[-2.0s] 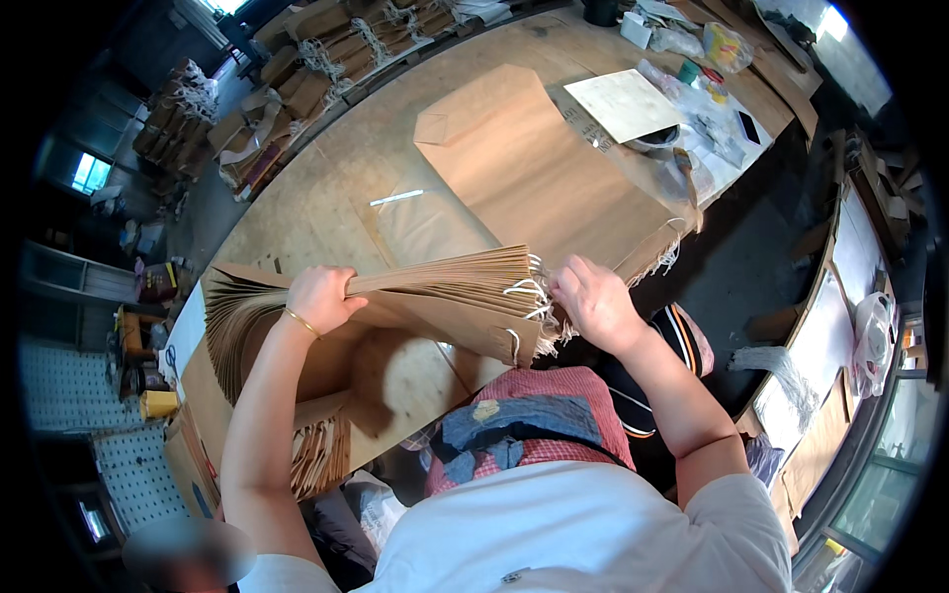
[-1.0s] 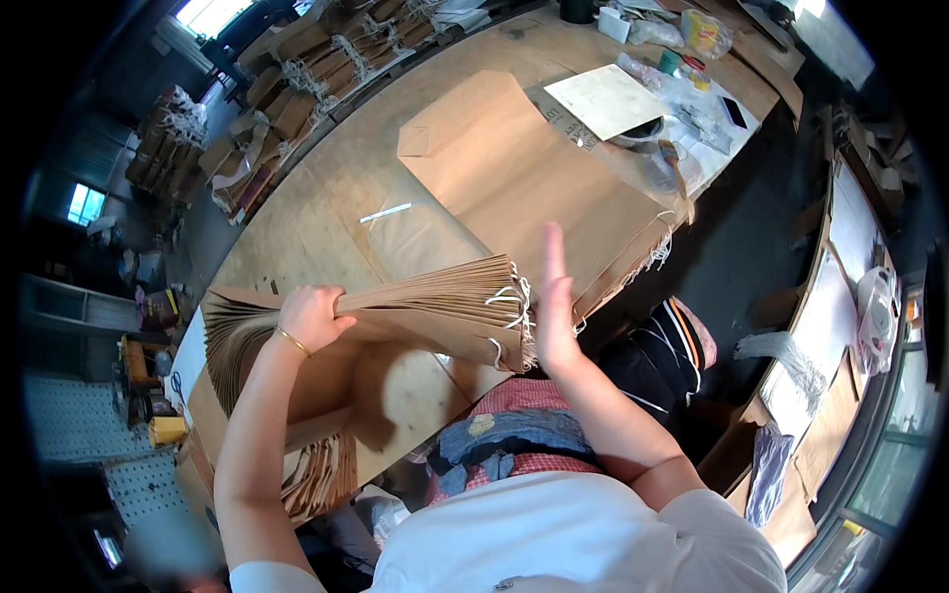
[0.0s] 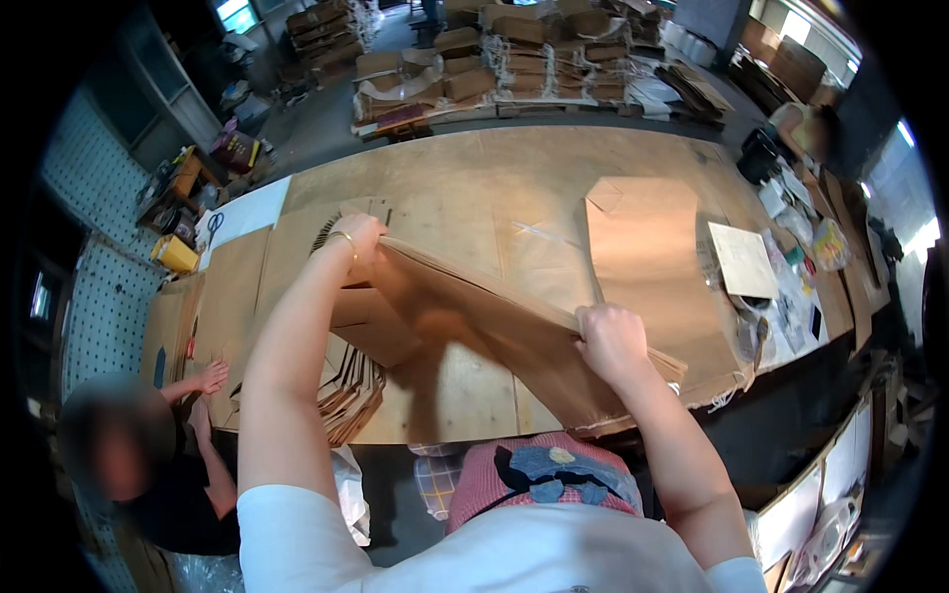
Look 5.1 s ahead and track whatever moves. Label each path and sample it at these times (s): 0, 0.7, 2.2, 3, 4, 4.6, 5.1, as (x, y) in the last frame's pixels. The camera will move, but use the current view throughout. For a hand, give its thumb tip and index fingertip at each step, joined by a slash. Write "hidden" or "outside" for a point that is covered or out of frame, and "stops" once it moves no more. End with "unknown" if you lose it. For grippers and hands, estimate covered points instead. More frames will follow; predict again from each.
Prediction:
stack of brown paper bags with white strings: (482, 319) (488, 347) (435, 307) (406, 318) (409, 306) stops
left hand: (376, 259)/(373, 247) (393, 293)/(393, 278) (311, 301)/(342, 286) (326, 366)/(334, 364) (326, 319)/(336, 317) (320, 303)/(331, 299) (322, 291)/(334, 299)
right hand: (579, 341)/(589, 330) (608, 398)/(615, 385) (439, 296)/(445, 278) stops

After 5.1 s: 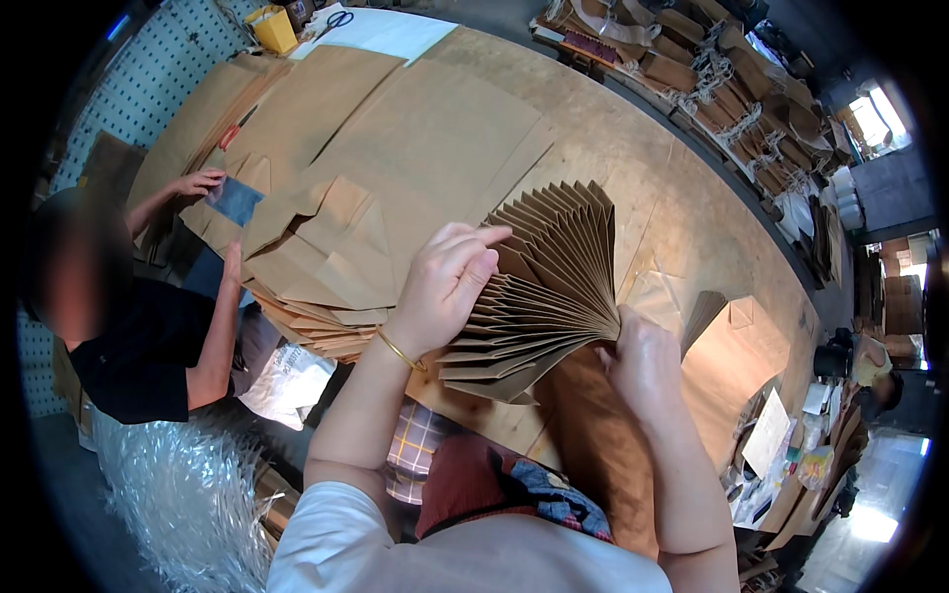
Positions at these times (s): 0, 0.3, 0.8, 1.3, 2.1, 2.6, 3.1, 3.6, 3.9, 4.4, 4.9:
stack of brown paper bags with white strings: (581, 353) (583, 352) (585, 351) (589, 351) (588, 342) (597, 353) (613, 424) (594, 456) (576, 495) (520, 523) (728, 575)
left hand: (491, 253)/(489, 264) (501, 224)/(514, 225) (518, 224)/(523, 225) (535, 205)/(546, 211) (546, 191)/(538, 213) (598, 255)/(612, 181) (574, 331)/(577, 322) (508, 396)/(503, 381) (482, 505)/(485, 465) (538, 404)/(501, 378) (924, 359)/(872, 332)
right hand: (604, 345)/(620, 329) (603, 347)/(620, 331) (600, 347)/(620, 335) (599, 347)/(618, 337) (595, 347)/(616, 338) (602, 343)/(607, 336) (644, 473)/(666, 462) (611, 419)/(589, 407) (514, 501)/(495, 495) (488, 583)/(460, 571) outside

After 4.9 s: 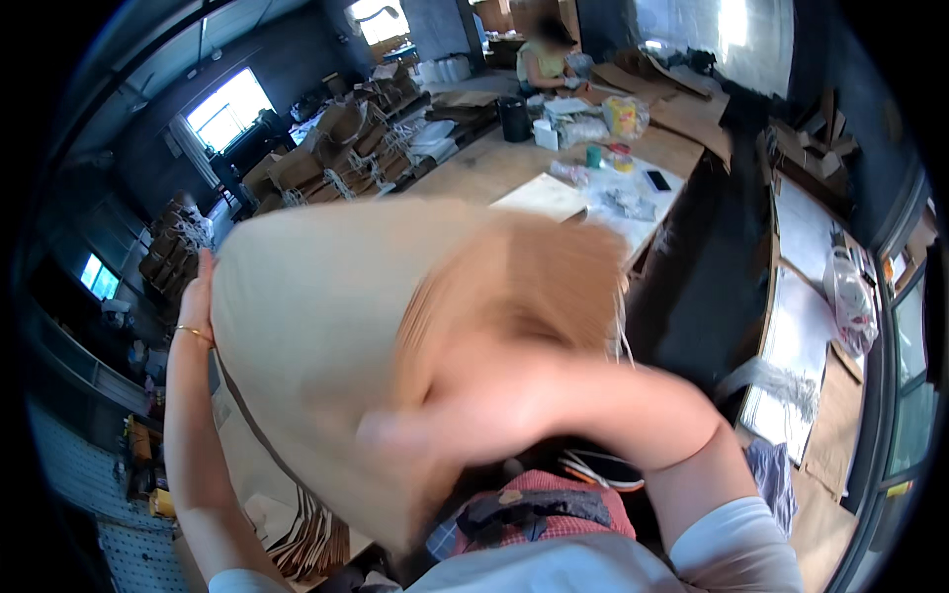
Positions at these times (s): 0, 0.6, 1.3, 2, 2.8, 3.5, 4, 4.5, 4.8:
stack of brown paper bags with white strings: (393, 334) (454, 313) (478, 281) (491, 298) (498, 308) (483, 307) (483, 302) (475, 281) (474, 292)
translucent plastic tying strip: (376, 326) (376, 326) (376, 326) (376, 326) (376, 326) (376, 326) (376, 326) (376, 326) (394, 355)
left hand: (205, 246)/(235, 267) (356, 328)/(365, 330) (446, 333)/(440, 351) (460, 372)/(465, 379) (478, 393)/(492, 389) (436, 351)/(442, 364) (443, 359)/(440, 375) (402, 355)/(394, 344) (408, 351)/(403, 352)
right hand: (373, 438)/(393, 415) (534, 197)/(531, 202) (516, 241)/(511, 244) (540, 249)/(538, 261) (585, 272)/(580, 289) (526, 286)/(532, 279) (522, 283)/(529, 274) (523, 250)/(525, 251) (528, 257)/(533, 259)

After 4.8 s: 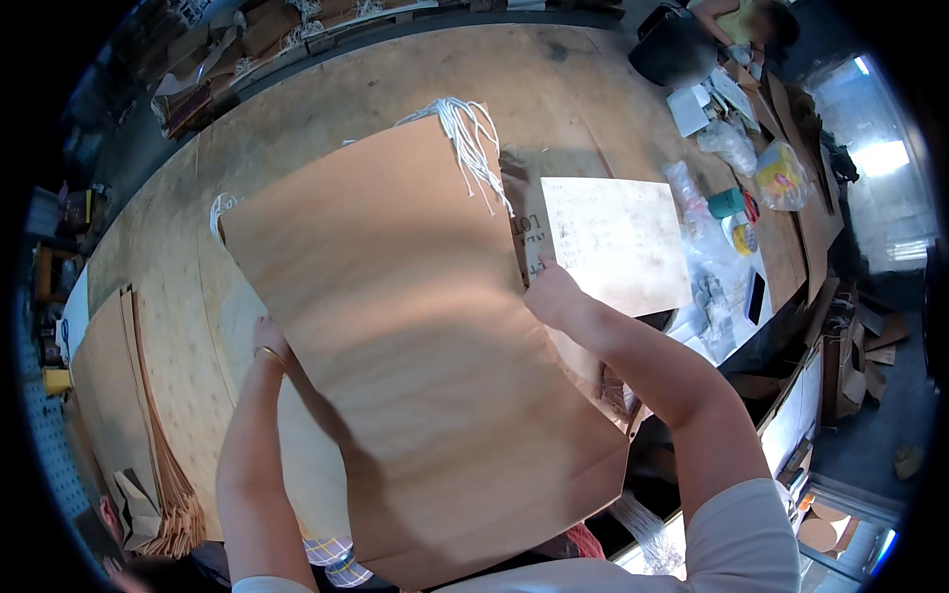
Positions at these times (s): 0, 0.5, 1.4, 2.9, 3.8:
stack of brown paper bags with white strings: (420, 334) (423, 338) (375, 378) (364, 376) (367, 378)
translucent plastic tying strip: (261, 355) (300, 454) (260, 504) (431, 381) (390, 397)
left hand: (295, 322)/(291, 312) (268, 481)/(272, 487) (222, 515)/(238, 544) (420, 397)/(417, 378) (440, 382)/(433, 390)
right hand: (544, 301)/(548, 306) (542, 312)/(544, 314) (456, 381)/(454, 381) (453, 370)/(451, 386) (460, 383)/(459, 383)

